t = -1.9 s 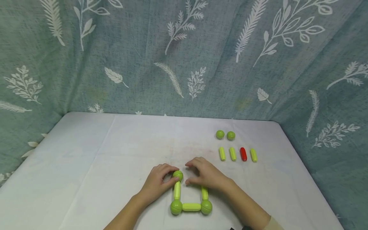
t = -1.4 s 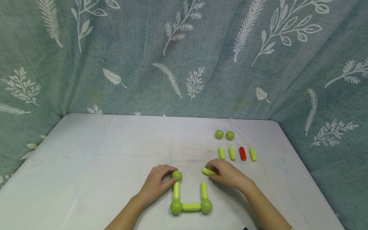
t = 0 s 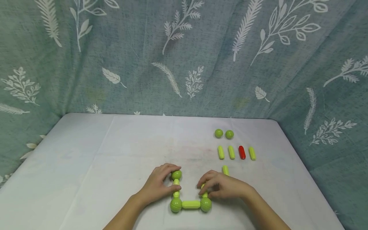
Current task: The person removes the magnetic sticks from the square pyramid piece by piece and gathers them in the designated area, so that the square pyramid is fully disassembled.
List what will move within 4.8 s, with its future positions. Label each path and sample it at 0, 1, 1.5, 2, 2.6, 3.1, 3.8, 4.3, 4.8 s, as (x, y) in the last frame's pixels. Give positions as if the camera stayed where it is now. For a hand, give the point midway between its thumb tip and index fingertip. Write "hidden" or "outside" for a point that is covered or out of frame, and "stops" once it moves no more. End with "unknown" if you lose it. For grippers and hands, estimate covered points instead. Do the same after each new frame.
lime green magnetic stick: (205, 190) (231, 175) (237, 174) stops
green magnetic ball: (205, 204) (205, 204) (205, 204) (205, 197) (206, 195) (217, 169) (239, 134) stops
lime green magnetic stick: (191, 204) (191, 204) (191, 204) (191, 199) (193, 198) (194, 199) (194, 199) (194, 199) (200, 190)
green magnetic ball: (176, 204) (176, 204) (176, 204) (176, 200) (179, 201) (179, 202) (179, 202) (179, 202) (189, 197)
right hand: (196, 195) (219, 167) (226, 164) (198, 189) (194, 196) (205, 166) (232, 132) (232, 132) (211, 151)

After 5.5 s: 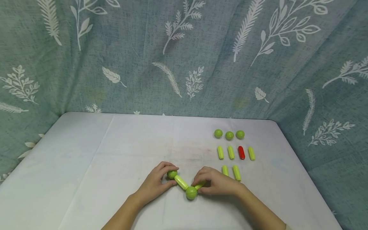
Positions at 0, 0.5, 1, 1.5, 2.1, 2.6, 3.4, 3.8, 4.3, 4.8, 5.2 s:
lime green magnetic stick: (200, 185) (207, 187) (215, 188) (229, 183) (248, 172) stops
green magnetic ball: (191, 193) (191, 192) (191, 192) (191, 192) (194, 189) (196, 185) (196, 179) (196, 180) (206, 171) (244, 140) (253, 135)
right hand: (188, 189) (189, 187) (205, 191) (218, 178) (238, 167) (236, 163) (184, 178) (185, 181) (195, 169) (235, 138) (245, 133)

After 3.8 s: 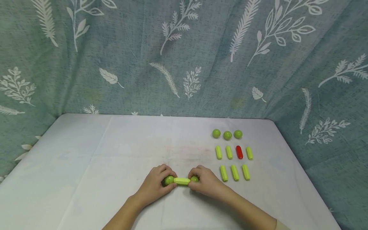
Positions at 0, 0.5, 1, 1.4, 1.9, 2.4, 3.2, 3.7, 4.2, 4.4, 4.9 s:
green magnetic ball: (194, 180) (205, 171) (242, 140) (251, 134) stops
lime green magnetic stick: (182, 181) (181, 180) (182, 180) (182, 180) (181, 180) (183, 176) (186, 178) (186, 181) (205, 172) (217, 170) (246, 167)
green magnetic ball: (169, 181) (168, 179) (169, 179) (169, 179) (169, 179) (170, 178) (172, 179) (174, 180) (174, 173) (177, 167) (191, 154)
left hand: (170, 181) (169, 179) (170, 179) (170, 180) (170, 179) (170, 179) (170, 180) (172, 182) (172, 174) (175, 168) (188, 154)
right hand: (184, 182) (193, 169) (233, 138) (243, 132) (243, 132) (237, 137) (176, 178) (175, 181) (195, 167) (207, 164) (237, 161)

